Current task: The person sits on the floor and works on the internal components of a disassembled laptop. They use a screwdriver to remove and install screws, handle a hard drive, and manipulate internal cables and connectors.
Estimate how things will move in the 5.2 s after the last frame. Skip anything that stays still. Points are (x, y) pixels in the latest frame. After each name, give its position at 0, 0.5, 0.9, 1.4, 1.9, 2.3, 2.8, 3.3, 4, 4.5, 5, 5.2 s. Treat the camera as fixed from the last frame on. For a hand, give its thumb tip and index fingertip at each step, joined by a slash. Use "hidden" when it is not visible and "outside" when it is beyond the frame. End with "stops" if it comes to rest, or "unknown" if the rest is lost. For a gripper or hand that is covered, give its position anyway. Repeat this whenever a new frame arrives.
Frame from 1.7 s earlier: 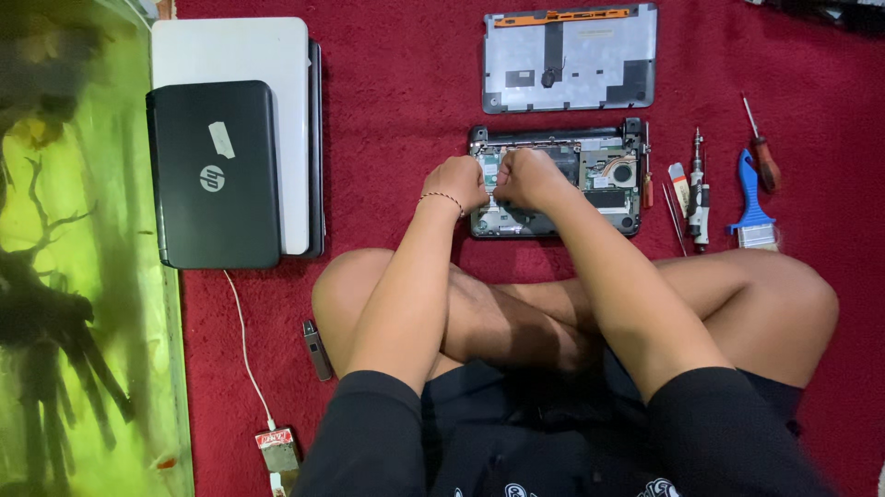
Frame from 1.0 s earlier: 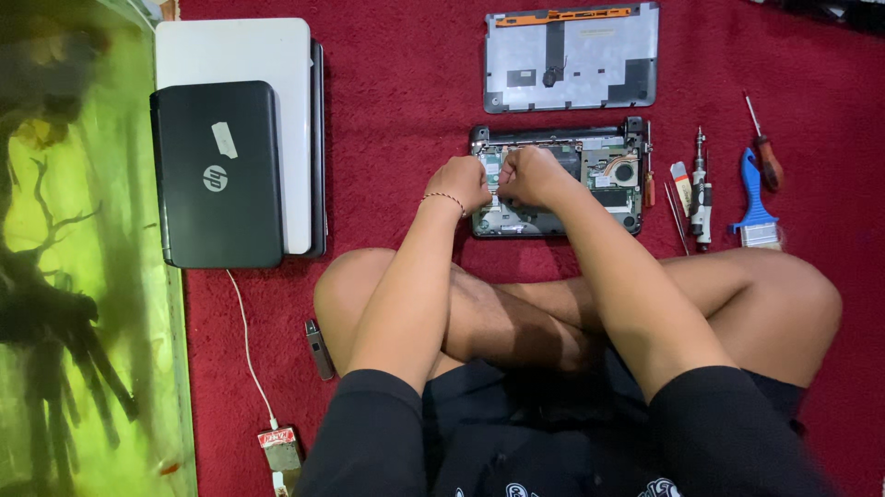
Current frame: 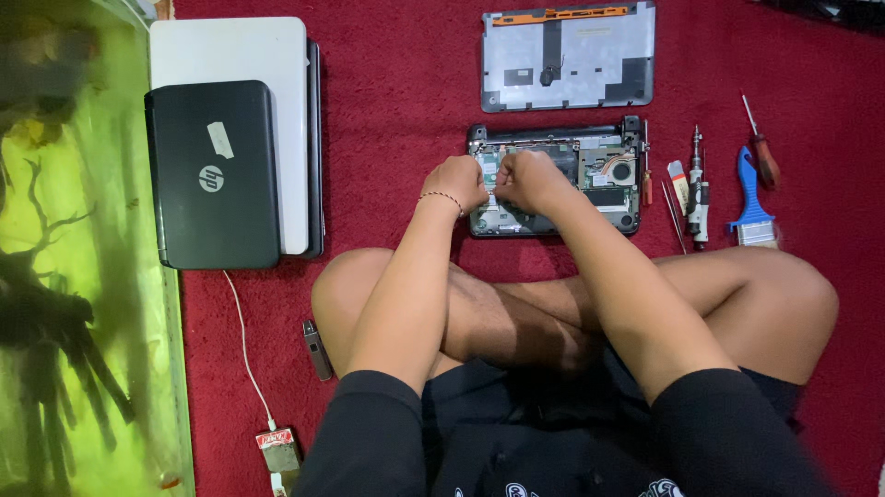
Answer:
left hand: (480, 190)/(480, 194) (481, 195)/(478, 195) (481, 194)/(479, 195) (479, 190)/(479, 194) (482, 191)/(484, 195) (482, 192)/(483, 196) (483, 193)/(484, 196) (476, 188)/(477, 191) (474, 198)/(468, 197) (478, 196)/(470, 193) (478, 192)/(466, 176) (478, 192)/(466, 177)
right hand: (492, 193)/(503, 188) (492, 193)/(503, 188) (494, 193)/(503, 188) (495, 194)/(504, 189) (492, 193)/(502, 189) (493, 183)/(501, 185) (498, 191)/(504, 183) (493, 194)/(502, 188) (484, 194)/(503, 187) (497, 199)/(505, 185) (635, 181)/(651, 156) (644, 170)/(647, 156)

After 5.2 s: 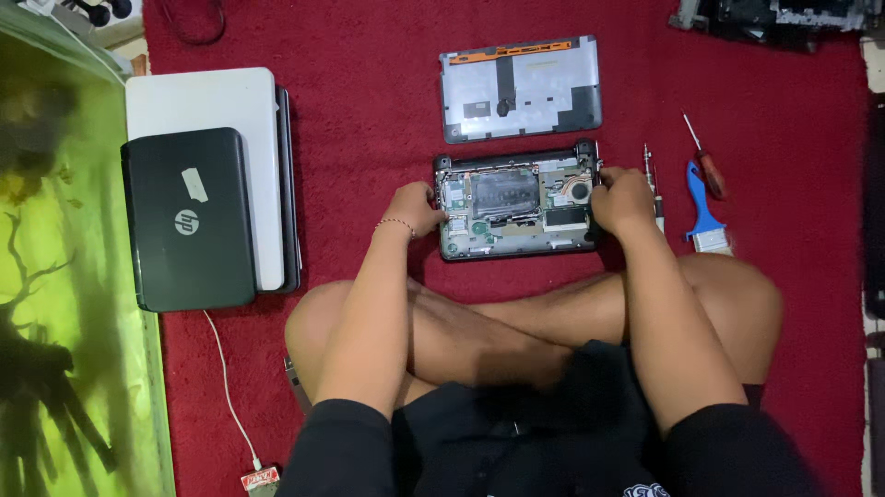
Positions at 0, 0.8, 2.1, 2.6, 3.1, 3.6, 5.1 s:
black coin-cell battery with wire: (502, 109) (502, 109) (474, 227) hidden hidden hidden hidden
left hand: (446, 218)/(434, 204) (447, 211)/(432, 195) (464, 219)/(459, 208) (474, 225)/(464, 214) (479, 223)/(467, 208) (480, 224)/(471, 200) (483, 241)/(481, 239)
right hand: (601, 188)/(602, 174) (595, 160)/(600, 139) (484, 232)/(491, 234) (484, 230)/(494, 234) (494, 245)/(489, 238) (508, 262)/(504, 236) (500, 242)/(502, 237)

